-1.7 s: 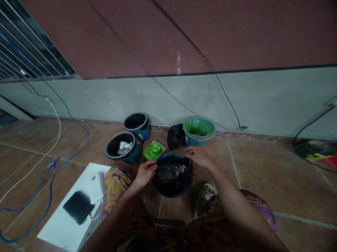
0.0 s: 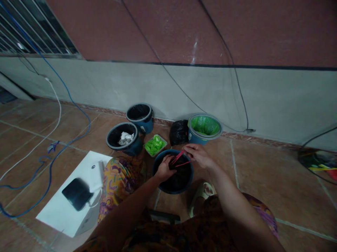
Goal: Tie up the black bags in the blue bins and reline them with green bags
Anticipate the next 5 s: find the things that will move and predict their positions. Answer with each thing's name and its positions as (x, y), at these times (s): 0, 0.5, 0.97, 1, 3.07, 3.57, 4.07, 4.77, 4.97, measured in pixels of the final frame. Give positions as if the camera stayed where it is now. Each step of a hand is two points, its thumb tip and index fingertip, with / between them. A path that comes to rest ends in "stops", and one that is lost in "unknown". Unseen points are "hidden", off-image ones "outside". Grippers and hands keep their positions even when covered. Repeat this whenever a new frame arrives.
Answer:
left hand: (175, 171)/(175, 157) (168, 158)/(169, 162) (168, 156)/(169, 160) (168, 156)/(169, 160) (176, 170)/(176, 173) (171, 160)/(170, 167) (168, 166)/(170, 165) (170, 164)/(171, 168) (169, 163)/(171, 167)
right hand: (182, 148)/(182, 153) (183, 151)/(183, 149) (183, 174)/(187, 173) (181, 173)/(186, 173) (172, 158)/(170, 155) (172, 162)/(172, 165) (179, 173)/(176, 173) (171, 166)/(168, 167) (173, 162)/(170, 164)

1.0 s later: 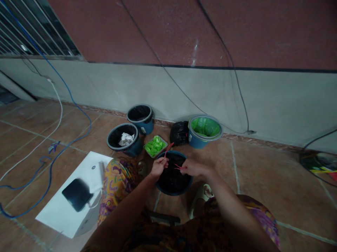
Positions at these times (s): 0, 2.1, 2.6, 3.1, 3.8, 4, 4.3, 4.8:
left hand: (169, 157)/(169, 162) (177, 171)/(176, 175) (172, 162)/(170, 169) (168, 167)/(170, 167) (170, 165)/(172, 169) (170, 164)/(171, 168) (165, 167)/(165, 171) (168, 158)/(166, 162)
right hand: (182, 174)/(187, 175) (172, 159)/(170, 156) (173, 163)/(172, 166) (180, 174)/(177, 174) (171, 167)/(168, 168) (174, 163)/(171, 165) (179, 161)/(180, 162) (177, 159)/(176, 161)

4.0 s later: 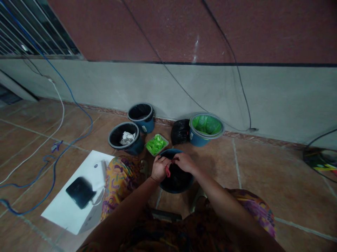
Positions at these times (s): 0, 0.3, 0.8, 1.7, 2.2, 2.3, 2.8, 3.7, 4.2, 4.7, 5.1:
left hand: (171, 162)/(172, 166) (166, 166)/(167, 169) (169, 156)/(167, 161) (174, 160)/(171, 165) (173, 162)/(170, 163) (173, 163)/(169, 165) (171, 166)/(173, 166) (172, 164)/(173, 167) (168, 167)/(168, 171) (170, 174)/(172, 161) (170, 170)/(173, 168)
right hand: (175, 161)/(172, 163) (180, 159)/(181, 161) (178, 157)/(177, 159) (175, 164)/(168, 157) (173, 161)/(172, 163) (172, 162)/(172, 165) (175, 163)/(170, 162) (177, 164)/(172, 167) (182, 162)/(178, 163) (178, 172)/(174, 156) (177, 167)/(173, 167)

